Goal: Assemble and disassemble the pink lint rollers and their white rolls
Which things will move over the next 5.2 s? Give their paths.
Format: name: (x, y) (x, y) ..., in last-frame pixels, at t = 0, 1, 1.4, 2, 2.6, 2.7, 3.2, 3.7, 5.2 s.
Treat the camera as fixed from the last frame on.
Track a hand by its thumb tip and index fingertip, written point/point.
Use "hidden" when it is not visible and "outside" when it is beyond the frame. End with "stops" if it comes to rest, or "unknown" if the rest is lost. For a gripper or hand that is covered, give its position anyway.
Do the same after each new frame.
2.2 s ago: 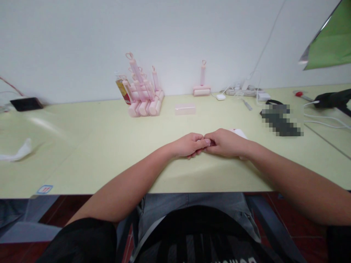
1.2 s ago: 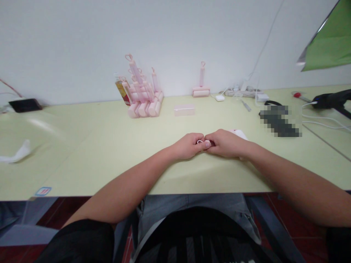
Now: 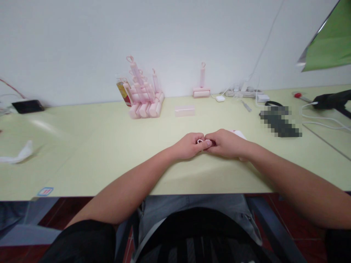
left hand: (213, 143)/(204, 149) (213, 143)/(204, 149) (213, 143)/(204, 149) (213, 142)/(204, 149) (214, 143)/(204, 149) (213, 143)/(204, 149) (213, 144)/(205, 149) (212, 150)/(205, 149) (212, 145)/(200, 152)

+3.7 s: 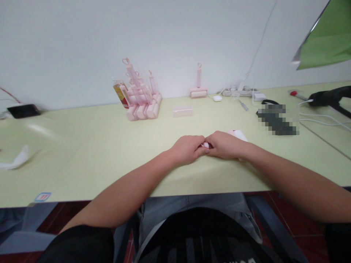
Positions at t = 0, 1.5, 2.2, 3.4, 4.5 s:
pink lint roller with white roll: (228, 141) (227, 142) (225, 139) (218, 135) (211, 119)
left hand: (209, 150)/(203, 149) (209, 145)/(198, 153) (207, 143)/(199, 149) (190, 117)/(189, 107) (183, 118)/(174, 116)
right hand: (204, 152)/(210, 152) (205, 148)/(210, 150) (203, 145)/(209, 148) (206, 137)/(211, 139) (226, 105)/(224, 110)

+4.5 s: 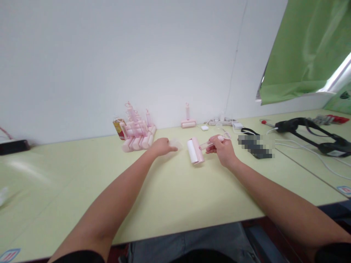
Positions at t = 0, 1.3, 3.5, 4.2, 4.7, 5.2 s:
pink lint roller with white roll: (201, 149) (193, 154) (163, 126) (160, 126) stops
clear roller cover: (174, 145) (180, 158) (163, 133) (160, 133) stops
clear roller cover: (189, 125) (189, 125) (189, 125) (189, 125) (189, 125) (181, 132)
pink roller head frame: (189, 121) (189, 121) (189, 121) (189, 121) (189, 121) (180, 128)
left hand: (178, 148)/(169, 146) (182, 152)/(186, 158) (190, 170)/(192, 171) (191, 170)/(192, 172) (191, 169)/(194, 169) (185, 159)/(188, 160)
right hand: (211, 138)/(211, 141) (205, 145)/(203, 147) (160, 122)/(165, 120) unknown

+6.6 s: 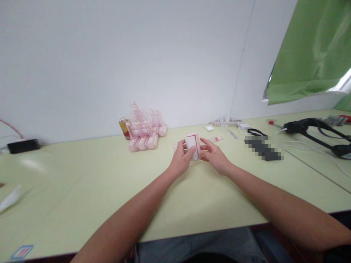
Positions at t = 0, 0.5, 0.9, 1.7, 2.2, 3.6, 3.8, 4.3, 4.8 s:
white lint roll: (191, 147) (186, 161) (194, 163) (195, 163) (186, 154) stops
pink roller head frame: (197, 147) (187, 171) (195, 175) (194, 174) stops
translucent pink roller handle: (209, 142) (203, 181) (204, 192) (202, 191) (212, 178) stops
pink handle cap with loop: (219, 139) (217, 194) (215, 210) (211, 210) (227, 189) stops
small pink roll end cap: (191, 135) (194, 152) (199, 158) (200, 157) hidden (196, 156) (195, 156) (197, 154) (197, 154)
left hand: (192, 149)/(189, 141) (191, 166)/(193, 162) (196, 169)/(195, 168) (196, 168)/(198, 167) (189, 158)/(188, 149) (181, 148)/(173, 148) (181, 148)/(174, 148) (182, 148)/(173, 150) (185, 153)/(175, 154)
right hand: (199, 152)/(198, 139) (198, 155)/(196, 152) (199, 164)/(197, 159) (201, 164)/(199, 157) (200, 157)/(198, 155) (196, 158)/(192, 151) (196, 158)/(192, 151) (196, 156)/(191, 149) (198, 158)/(195, 154)

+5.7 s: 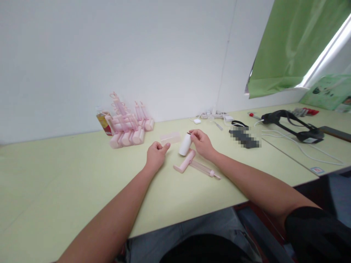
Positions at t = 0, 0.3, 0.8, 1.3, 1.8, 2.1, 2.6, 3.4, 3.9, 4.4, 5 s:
white lint roll: (185, 144) (193, 135) (199, 137) (200, 133) stops
pink roller head frame: (186, 161) (186, 161) (186, 161) (191, 157) (171, 141) (172, 147) (175, 154) (167, 148) (181, 157) (184, 161) (186, 162)
translucent pink roller handle: (201, 168) (201, 168) (201, 168) (203, 170) (184, 141) (184, 145) (185, 152) (186, 146) (189, 136) (183, 143) (182, 146)
pink handle cap with loop: (214, 175) (214, 175) (214, 175) (213, 183) (197, 141) hidden hidden hidden hidden hidden hidden
left hand: (169, 144)/(162, 151) (174, 149)/(167, 152) (173, 149)/(171, 152) (190, 164)/(185, 165) (170, 142)/(169, 149) (173, 147)/(178, 145) (178, 153)/(181, 151) (172, 145)/(173, 143) (178, 158)/(179, 159) (179, 156)/(179, 154) (183, 156)/(187, 145)
right hand: (192, 136)/(191, 138) (201, 128)/(199, 129) (200, 132)/(198, 131) (202, 129)/(200, 124) (189, 144)/(188, 142) (189, 146)/(189, 147) (185, 159)/(187, 158) (187, 152)/(193, 152) (187, 145)/(189, 144) (185, 150)/(186, 147) (184, 153)/(180, 150)

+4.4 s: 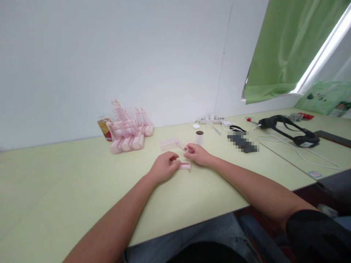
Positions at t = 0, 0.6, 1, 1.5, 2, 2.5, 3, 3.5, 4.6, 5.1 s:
translucent pink roller handle: (183, 148) (182, 152) (179, 153) (180, 157) (180, 159) (177, 159) (166, 151) (167, 152) (183, 145) (185, 144)
pink handle cap with loop: hidden hidden (189, 148) (185, 153) (186, 155) (187, 151) (188, 156) stops
left hand: (179, 161)/(179, 159) (183, 161)/(187, 150) (179, 157)/(178, 153) (183, 161)/(182, 161) (185, 163)/(183, 163) (186, 162)/(183, 151) (171, 153)/(167, 144) (163, 145)/(158, 147) (173, 151)/(175, 152) (174, 154)/(176, 151)
right hand: (185, 155)/(185, 152) (184, 158)/(180, 155) (185, 149)/(191, 159) (181, 155)/(186, 164) (183, 155)/(188, 166) (185, 150)/(188, 159) (189, 159)/(196, 162) (190, 155)/(195, 156) (194, 142)/(195, 139) (196, 140)/(199, 141)

